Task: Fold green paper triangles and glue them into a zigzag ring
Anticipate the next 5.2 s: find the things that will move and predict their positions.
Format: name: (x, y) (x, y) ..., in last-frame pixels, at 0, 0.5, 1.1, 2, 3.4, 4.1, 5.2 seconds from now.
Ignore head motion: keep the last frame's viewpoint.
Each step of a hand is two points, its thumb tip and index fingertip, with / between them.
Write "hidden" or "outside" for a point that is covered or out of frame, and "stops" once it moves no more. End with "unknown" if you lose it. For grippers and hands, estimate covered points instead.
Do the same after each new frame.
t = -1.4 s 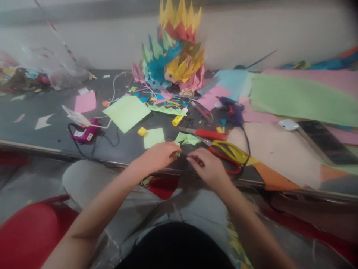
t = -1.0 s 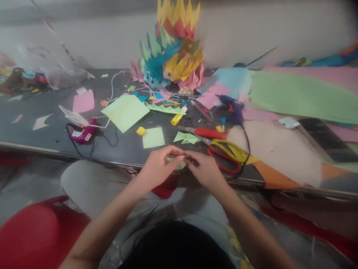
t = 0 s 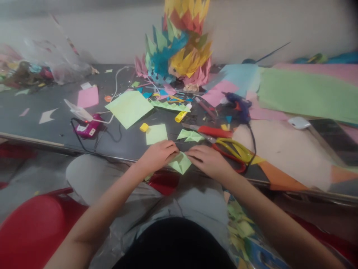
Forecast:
light green folded paper piece: (181, 163) (180, 163) (180, 163) (180, 154) (177, 151) (180, 153) (182, 161)
left hand: (177, 153)/(178, 153) (175, 154)/(179, 153) (174, 156)/(178, 153) (173, 145)/(172, 145) (178, 165)/(180, 167) (173, 161)/(182, 155) (172, 155)/(175, 156)
right hand: (188, 156)/(183, 156) (189, 159)/(182, 157) (188, 160)/(182, 156) (187, 162)/(187, 164) (186, 159)/(186, 161) (190, 158)/(188, 157) (186, 150)/(183, 152)

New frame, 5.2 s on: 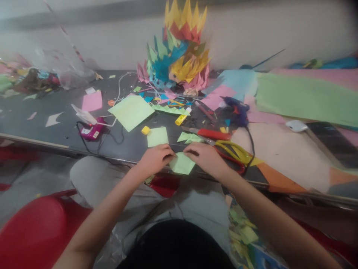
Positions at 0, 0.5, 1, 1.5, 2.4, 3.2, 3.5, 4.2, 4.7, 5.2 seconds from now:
left hand: (173, 158)/(175, 158) (174, 156)/(176, 154) (175, 157)/(173, 157) (173, 160)/(178, 154) (174, 155)/(174, 157) (174, 159)/(174, 157) (171, 159)/(168, 160) (172, 165)/(172, 164) (172, 170)/(170, 162) (167, 168)/(178, 170)
right hand: (186, 152)/(183, 154) (187, 157)/(182, 157) (186, 157)/(178, 155) (194, 158)/(188, 156) (184, 154)/(184, 153) (186, 155)/(190, 159) (181, 154)/(185, 157) (181, 157)/(177, 153) (180, 157)/(176, 152) (185, 169)/(183, 163)

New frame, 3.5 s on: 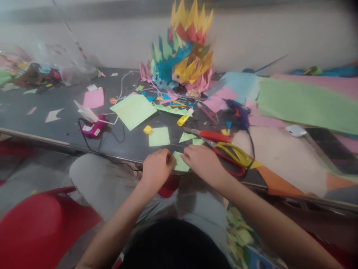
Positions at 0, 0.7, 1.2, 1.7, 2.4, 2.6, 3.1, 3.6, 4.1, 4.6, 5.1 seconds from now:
left hand: (172, 159)/(169, 159) (173, 165)/(172, 164) (173, 170)/(171, 162) (168, 168)/(179, 170) (173, 164)/(181, 168) (173, 171)/(182, 169) (173, 179)/(183, 170) (176, 177)/(182, 171) (177, 171)/(182, 168) (178, 174)/(182, 168) (177, 153)/(176, 156)
right hand: (183, 154)/(186, 157) (182, 158)/(178, 153) (182, 158)/(177, 153) (186, 169)/(184, 163) (188, 187)/(186, 175) (186, 186)/(185, 173) (188, 181)/(184, 170) (187, 175)/(186, 169) (186, 165)/(186, 165) (188, 169)/(184, 164) (189, 156)/(185, 155)

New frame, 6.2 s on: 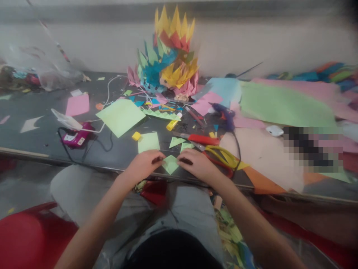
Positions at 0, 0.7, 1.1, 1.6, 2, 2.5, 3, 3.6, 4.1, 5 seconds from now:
left hand: (164, 162)/(164, 161) (160, 162)/(165, 162) (157, 166)/(163, 165) (157, 167)/(163, 168) (158, 171)/(165, 168) (154, 174)/(160, 165) (166, 168)/(164, 167) (165, 162)/(164, 165) (165, 162)/(163, 163) (151, 152)/(150, 143)
right hand: (177, 161)/(177, 162) (180, 160)/(171, 160) (180, 168)/(171, 167) (180, 169)/(170, 170) (178, 171)/(168, 170) (183, 171)/(176, 166) (174, 168)/(175, 167) (172, 163)/(173, 165) (172, 160)/(174, 165) (178, 166)/(176, 158)

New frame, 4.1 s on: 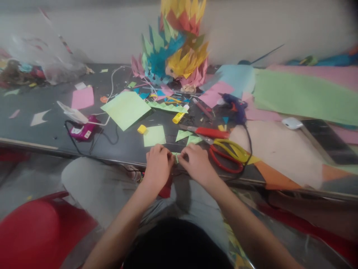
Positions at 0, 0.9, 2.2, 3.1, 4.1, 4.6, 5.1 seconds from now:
light green folded paper piece: (176, 156) (180, 152) (181, 136) stops
small light green paper square: (154, 136) (157, 135) (177, 151) (180, 159) stops
left hand: (172, 156)/(170, 157) (157, 145)/(157, 137) (169, 148)/(167, 139) (169, 157)/(171, 155) (166, 157)/(173, 156) (167, 160)/(171, 157) (170, 169)/(178, 160)
right hand: (179, 154)/(182, 159) (185, 160)/(183, 152) (186, 149)/(185, 136) (193, 154)/(183, 155) (190, 158)/(181, 154) (190, 158)/(182, 157) (187, 161)/(185, 161)

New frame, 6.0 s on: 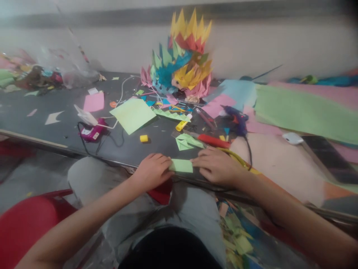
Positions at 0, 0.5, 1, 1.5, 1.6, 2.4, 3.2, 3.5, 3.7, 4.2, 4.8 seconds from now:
small light green paper square: (181, 165) (177, 166) (175, 159) (179, 163) (179, 163) (179, 167) stops
left hand: (172, 172)/(171, 164) (169, 172)/(168, 167) (171, 161)/(170, 151) (176, 154)/(176, 148) (173, 154)/(175, 150) (170, 161)/(174, 159) (175, 171)/(178, 165) (175, 171)/(177, 166) (175, 172)/(177, 166) (175, 170)/(178, 165) (182, 182)/(180, 164)
right hand: (197, 166)/(191, 167) (179, 175)/(179, 170) (179, 163)/(179, 168) (181, 157)/(183, 162) (183, 156)/(185, 162) (186, 164)/(179, 160) (185, 167)/(179, 164) (185, 166)/(179, 164) (185, 167)/(179, 164) (185, 166)/(178, 164) (189, 176)/(189, 174)

